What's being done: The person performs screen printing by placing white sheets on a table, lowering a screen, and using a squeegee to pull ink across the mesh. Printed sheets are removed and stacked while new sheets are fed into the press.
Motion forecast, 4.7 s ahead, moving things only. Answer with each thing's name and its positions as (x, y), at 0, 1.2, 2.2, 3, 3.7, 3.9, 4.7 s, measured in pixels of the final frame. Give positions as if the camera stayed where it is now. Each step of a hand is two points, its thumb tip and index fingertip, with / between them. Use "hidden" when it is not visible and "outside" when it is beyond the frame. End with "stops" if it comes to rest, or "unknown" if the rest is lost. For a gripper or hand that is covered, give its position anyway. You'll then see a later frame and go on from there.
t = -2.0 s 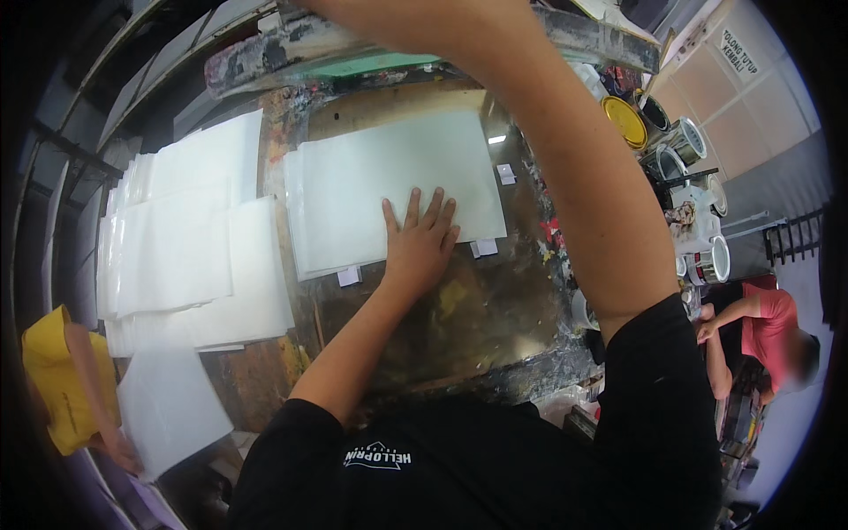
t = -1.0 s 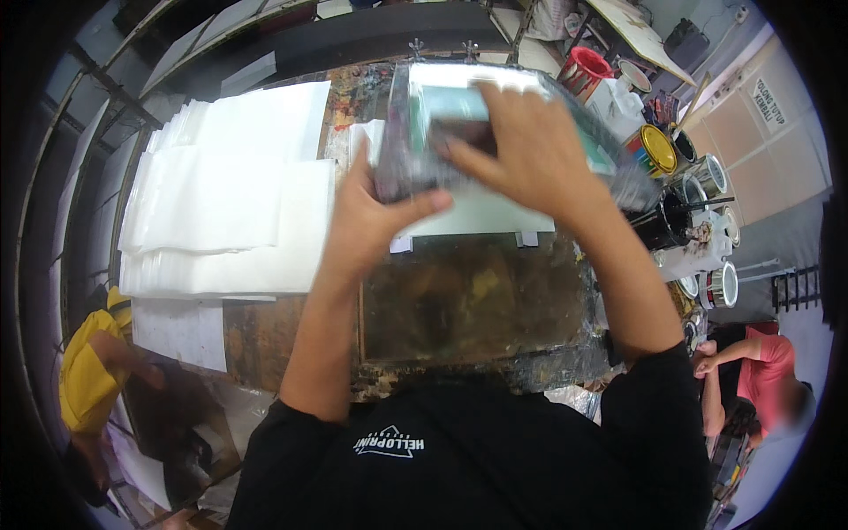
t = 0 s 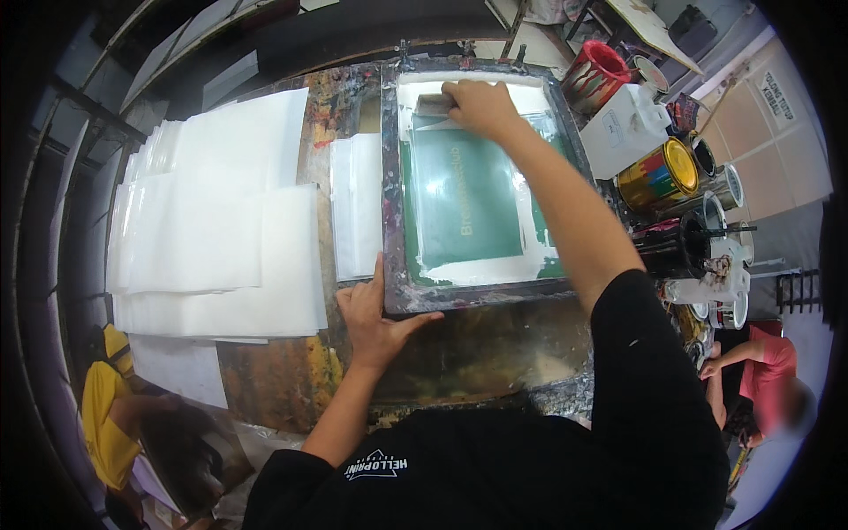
screen printing frame with green mesh: (485, 183) (479, 67) (537, 84) (511, 76) (488, 186) (484, 188) (492, 177)
wooden squeegee: (453, 103) (471, 4) hidden hidden (470, 253) (459, 153) (478, 252)
translucent white sheet: (360, 205) (444, 199) (296, 214) stops
translucent white sheet: hidden hidden (470, 199) (457, 198) (360, 208) stops
left hand: (440, 319)/(381, 254) (371, 241)/(353, 241) (424, 237)/(399, 194) (492, 226)/(471, 183) (436, 316)/(383, 256) (436, 320)/(383, 258) (437, 287)/(374, 226)
right hand: (454, 109)/(451, 96) outside/(540, 46) outside/(542, 35) outside/(529, 28) (474, 266)/(468, 245) (461, 168)/(457, 151) (464, 258)/(498, 227)

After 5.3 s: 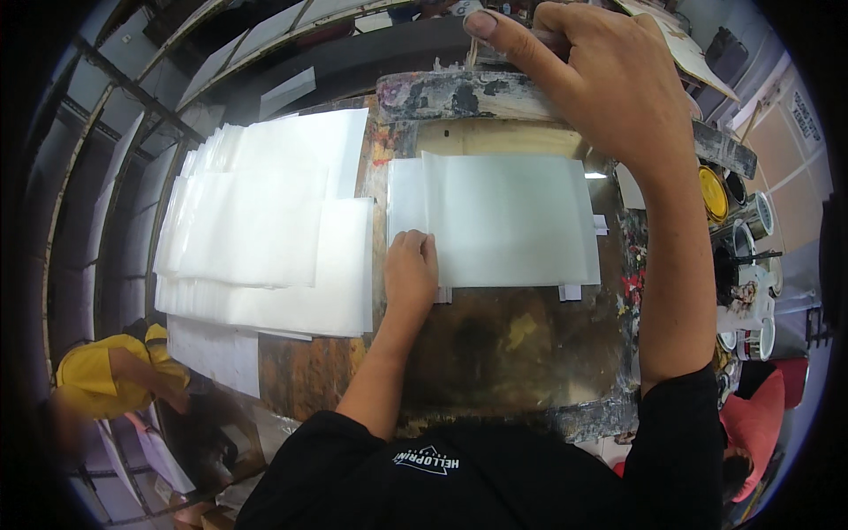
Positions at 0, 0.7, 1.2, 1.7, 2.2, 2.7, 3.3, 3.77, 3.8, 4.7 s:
screen printing frame with green mesh: (530, 101) (563, 127) (559, 106) (572, 104) (546, 129) (535, 209) (529, 207) (544, 202) (544, 204) (562, 116)
wooden squeegee: (510, 42) (527, 59) (527, 65) (527, 70) (527, 75) (511, 287) (501, 125) (519, 265) (519, 267) (527, 49)
translucent white sheet: (501, 220) (309, 246) (309, 246) (309, 246) (309, 246) (309, 246) (309, 246) (309, 246) (309, 246) hidden
translucent white sheet: hidden (496, 216) (497, 217) (505, 221) (420, 216) (420, 216) (420, 216) (420, 216) (420, 216) (507, 212)
left hand: (432, 235)/(424, 237) (498, 263)/(492, 224) (538, 262)/(536, 231) (547, 273)/(552, 243) (502, 231)/(451, 178) (477, 325)/(433, 265) (476, 332)/(431, 265) (476, 311)/(426, 254) (477, 307)/(424, 250) (413, 192)/(393, 174)
right hand: (479, 28)/(570, 72) (480, 53)/(561, 81) (480, 15)/(570, 62) outside/(588, 67) (482, 83)/(559, 91) (519, 302)/(512, 280) (506, 140)/(499, 122) (515, 272)/(530, 245) (511, 274)/(532, 245) (488, 21)/(567, 68)

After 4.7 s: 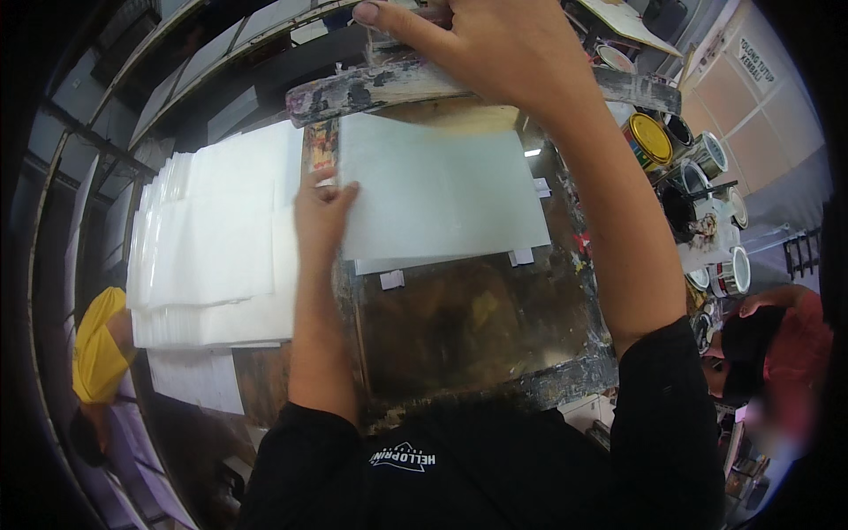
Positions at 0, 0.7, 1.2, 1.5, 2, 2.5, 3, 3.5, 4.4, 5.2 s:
screen printing frame with green mesh: (457, 85) (453, 84) (450, 88) (478, 151) (469, 188) (468, 185) (477, 174) (408, 90) stops
wooden squeegee: (413, 32) (428, 84) (436, 117) (441, 135) (454, 250) (430, 119) (469, 251) (431, 28) (446, 43) (443, 40)
translucent white sheet: (440, 192) (257, 262) (257, 262) (257, 262) (257, 262) (257, 262) (257, 262) (257, 262) (257, 262) hidden
translucent white sheet: hidden (441, 205) (445, 206) (362, 212) (362, 212) (362, 212) (362, 212) (447, 202) (235, 314) (173, 343)
left hand: (350, 191)/(330, 178) (491, 241)/(486, 209) (497, 241)/(489, 207) (420, 222)/(363, 170) (433, 313)/(382, 259) (434, 315)/(376, 260) (427, 289)/(371, 244) (380, 232)/(357, 219) (190, 315)/(171, 295) (288, 241)/(270, 227)
right hand: (368, 16)/(460, 41) (346, 8)/(461, 44) outside/(457, 30) (406, 144)/(452, 102) (466, 257)/(454, 240) (434, 127)/(429, 116) (453, 260)/(477, 228) (398, 28)/(469, 36) (423, 31)/(487, 42) (400, 40)/(470, 44)

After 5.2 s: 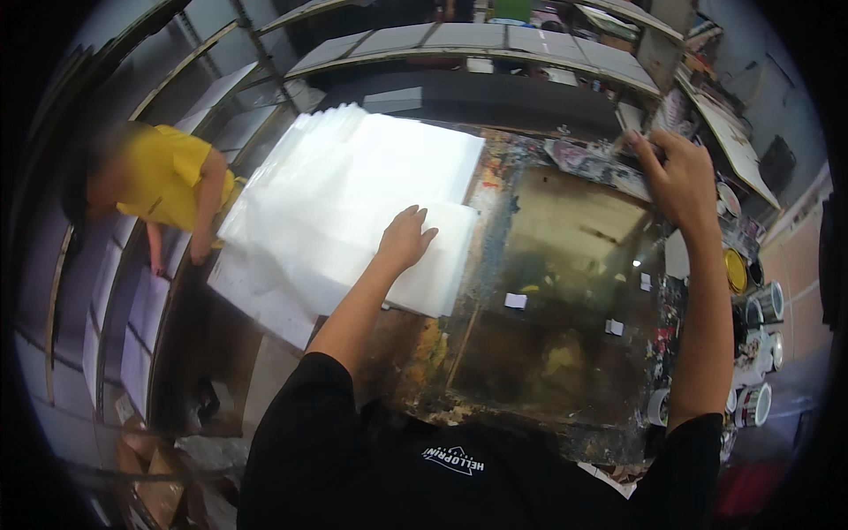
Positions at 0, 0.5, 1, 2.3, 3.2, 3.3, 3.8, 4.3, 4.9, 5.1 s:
screen printing frame with green mesh: (610, 170) (613, 171) (606, 169) (599, 168) (608, 169) (619, 163) (652, 169) (656, 169) (646, 170) (643, 172)
bunch of white sheets: (318, 179) (318, 179) (355, 201) (347, 200) (290, 164) (281, 141) (467, 159) (568, 258) stops
left hand: (434, 229)/(421, 210) (413, 187)/(392, 176) (309, 173)/(304, 168) (294, 170)/(289, 166) (247, 121)/(242, 117) (240, 89)/(234, 89) (455, 95)/(434, 102) (502, 221)/(491, 222) (509, 225)/(488, 230) (514, 224)/(488, 231)
right hand: (629, 137)/(656, 157) (633, 133)/(663, 163) (639, 134)/(663, 157) (648, 145)/(670, 164) (629, 132)/(657, 159) (628, 125)/(655, 151) (615, 84)/(639, 116) (622, 85)/(643, 116) (622, 83)/(655, 142) (623, 85)/(655, 141)

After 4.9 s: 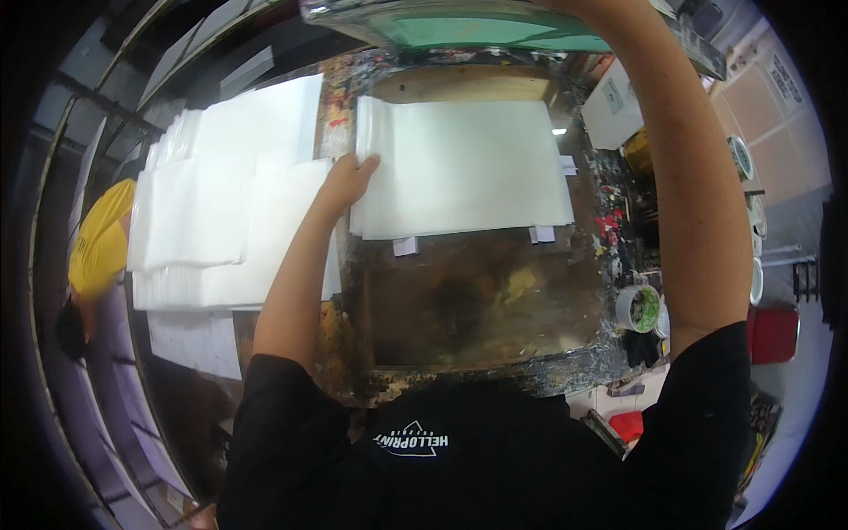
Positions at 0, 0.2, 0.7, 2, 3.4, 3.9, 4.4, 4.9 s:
screen printing frame with green mesh: (497, 26) (493, 30) (503, 32) (515, 21) (497, 36) (496, 144) (489, 153) (484, 149)
wooden squeegee: hidden hidden hidden hidden hidden (480, 193) (473, 202) (451, 81)
bunch of white sheets: (461, 167) (459, 167) (460, 168) (455, 176) (456, 172) (369, 175) stops
left hand: (376, 157)/(361, 170) (380, 154)/(360, 171) (385, 245)/(393, 208) (434, 107)/(418, 105) (518, 218)/(505, 177) (451, 256)/(394, 203) (446, 286)/(397, 232) (449, 283)/(393, 226)
right hand: outside outside outside outside outside (501, 205)/(490, 180) (485, 215)/(473, 195) (459, 84)/(452, 70)

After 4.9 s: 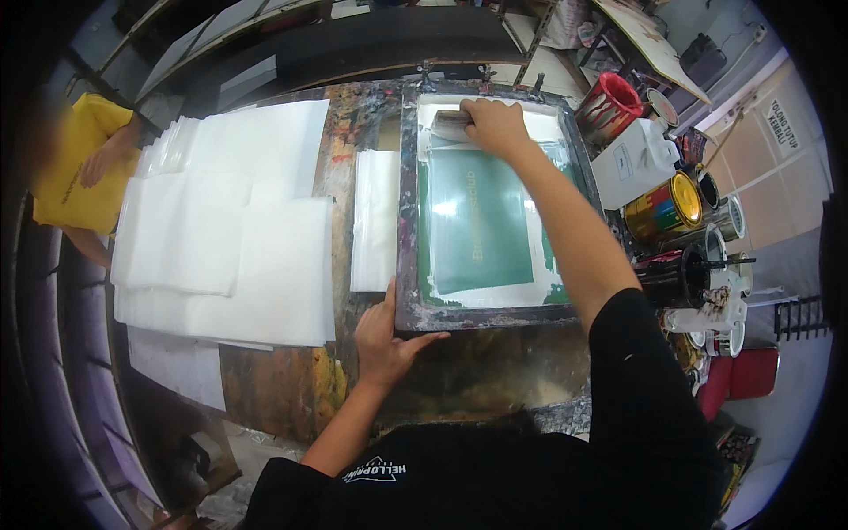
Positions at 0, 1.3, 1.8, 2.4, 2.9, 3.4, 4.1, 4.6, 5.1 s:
screen printing frame with green mesh: (493, 205) (520, 83) (542, 110) (540, 114) (555, 108) (547, 111) (502, 207) stops
wooden squeegee: (464, 125) (510, 29) (514, 49) (503, 33) hidden hidden (480, 296) (471, 131) (481, 253)
bunch of white sheets: (375, 220) (375, 220) (375, 220) (375, 220) (462, 223) (461, 224) (379, 219) stops
translucent white sheet: hidden (469, 232) (464, 267) (358, 236) (333, 212) stops
left hand: (445, 336)/(394, 275) (464, 318)/(404, 269) (461, 293)/(401, 252) (263, 247)/(231, 219) (502, 278)/(500, 242) (507, 279)/(504, 242) (445, 329)/(396, 273) stops
right hand: (471, 129)/(466, 113) outside/(561, 51) (479, 28)/(546, 58) (461, 11)/(550, 78) outside/(560, 61) outside/(552, 54) (485, 313)/(481, 291) (475, 141)/(472, 125) (481, 268)/(487, 245)

